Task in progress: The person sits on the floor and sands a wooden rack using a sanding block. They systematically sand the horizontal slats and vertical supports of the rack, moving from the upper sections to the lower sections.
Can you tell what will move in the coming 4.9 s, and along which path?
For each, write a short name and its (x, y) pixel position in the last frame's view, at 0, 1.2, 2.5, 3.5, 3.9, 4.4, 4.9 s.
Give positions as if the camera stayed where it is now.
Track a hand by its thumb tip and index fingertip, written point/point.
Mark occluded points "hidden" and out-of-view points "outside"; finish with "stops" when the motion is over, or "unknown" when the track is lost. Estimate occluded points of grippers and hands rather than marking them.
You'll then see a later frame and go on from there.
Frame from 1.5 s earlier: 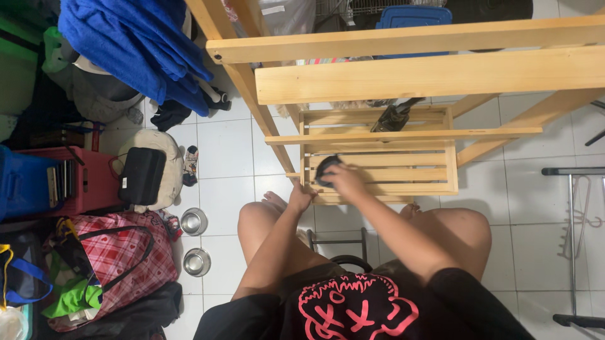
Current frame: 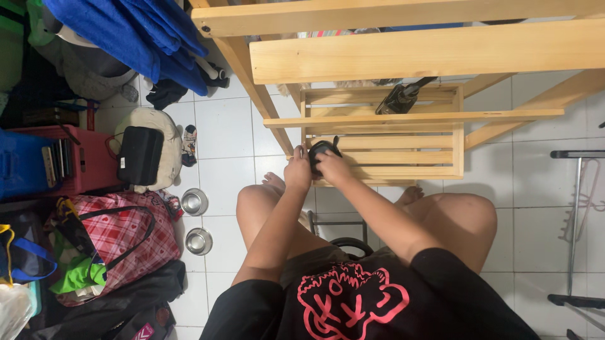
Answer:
gray and yellow sanding pad: (322, 155) (434, 151) (372, 149) (325, 140) (343, 140) (361, 143) (352, 140)
left hand: (314, 178)/(302, 145) (314, 173)/(297, 141) (353, 143)/(350, 136) (311, 161)/(302, 141) (309, 159)/(302, 142) (323, 164)/(312, 139) (346, 146)/(339, 136)
right hand: (322, 168)/(319, 168) (440, 158)/(436, 160) (404, 130)/(387, 130) (318, 150)/(318, 141) (348, 147)/(349, 139) (371, 145)/(372, 138) (366, 143)/(362, 131)

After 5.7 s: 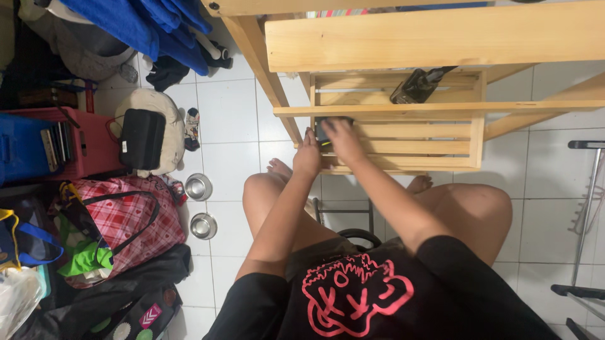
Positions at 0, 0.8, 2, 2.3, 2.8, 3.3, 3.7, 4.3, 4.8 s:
gray and yellow sanding pad: (331, 130) (384, 133) (410, 134) (435, 129) (324, 134) (397, 142) (438, 141) (325, 133) (380, 136)
left hand: (314, 152)/(307, 127) (318, 149)/(317, 143) (315, 150)/(305, 130) (317, 151)/(307, 128) (320, 157)/(314, 143) (311, 148)/(300, 129) (311, 150)/(302, 131) (319, 152)/(312, 136) (316, 151)/(303, 129)
right hand: (335, 137)/(326, 125) (390, 145)/(376, 128) (422, 144)/(404, 131) (433, 140)/(429, 125) (334, 154)/(323, 140) (413, 152)/(390, 145) (447, 150)/(435, 142) (331, 150)/(321, 136) (389, 144)/(376, 134)

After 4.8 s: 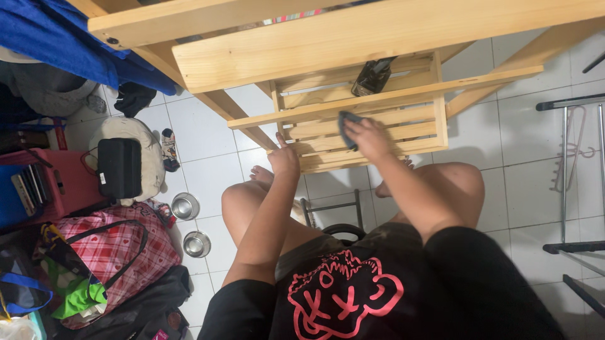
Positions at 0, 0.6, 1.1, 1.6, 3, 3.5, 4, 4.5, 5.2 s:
gray and yellow sanding pad: (350, 129) (417, 113) (378, 120) (308, 133) (380, 127) (390, 119) (394, 117) (389, 119) (347, 99)
black spray bottle: (372, 77) (372, 77) (372, 77) (372, 77) (374, 75) (335, 142) (337, 186) (334, 184) (309, 183)
left hand: (291, 154)/(275, 135) (288, 156)/(274, 137) (289, 153)/(277, 134) (290, 154)/(284, 143) (393, 78)/(381, 66) (359, 124)/(353, 100) (360, 174)/(370, 150) (352, 176)/(362, 148) (325, 192)/(315, 188)
right hand: (359, 136)/(345, 128) (420, 126)/(419, 109) (379, 134)/(378, 116) (313, 141)/(299, 129) (391, 138)/(375, 123) (391, 128)/(396, 112) (396, 136)/(396, 117) (393, 136)/(393, 116) (356, 113)/(353, 98)

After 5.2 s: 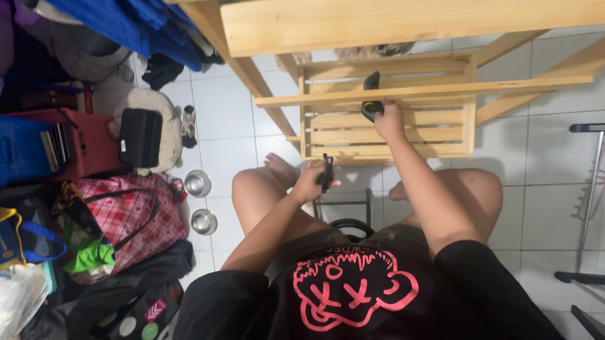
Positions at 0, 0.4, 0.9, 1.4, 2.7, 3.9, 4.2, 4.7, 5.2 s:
gray and yellow sanding pad: (372, 97) (385, 114) (455, 123) (481, 149) (366, 106) (393, 100) (422, 97) (320, 100) (349, 102)
black spray bottle: (324, 176) (319, 182) (395, 146) (430, 132) (311, 151) stops
left hand: (338, 186)/(329, 181) (335, 188)/(327, 186) (410, 167)/(410, 152) (439, 151)/(439, 139) (348, 164)/(353, 151) (348, 165)/(347, 164) (348, 159)/(347, 146) (356, 154)/(352, 142) (349, 157)/(350, 140)
right hand: (379, 112)/(377, 97) (392, 123)/(391, 106) (453, 135)/(461, 119) (476, 161)/(488, 149) (373, 116)/(371, 102) (402, 115)/(388, 101) (428, 114)/(417, 101) (321, 118)/(316, 102) (354, 115)/(346, 106)

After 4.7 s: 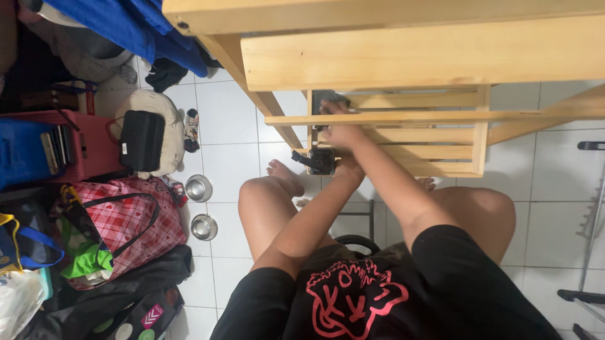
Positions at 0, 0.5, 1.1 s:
gray and yellow sanding pad: (328, 107) (358, 109) (448, 108)
right hand: (328, 125)/(323, 108) (361, 123)/(354, 113) (442, 127)/(435, 109)

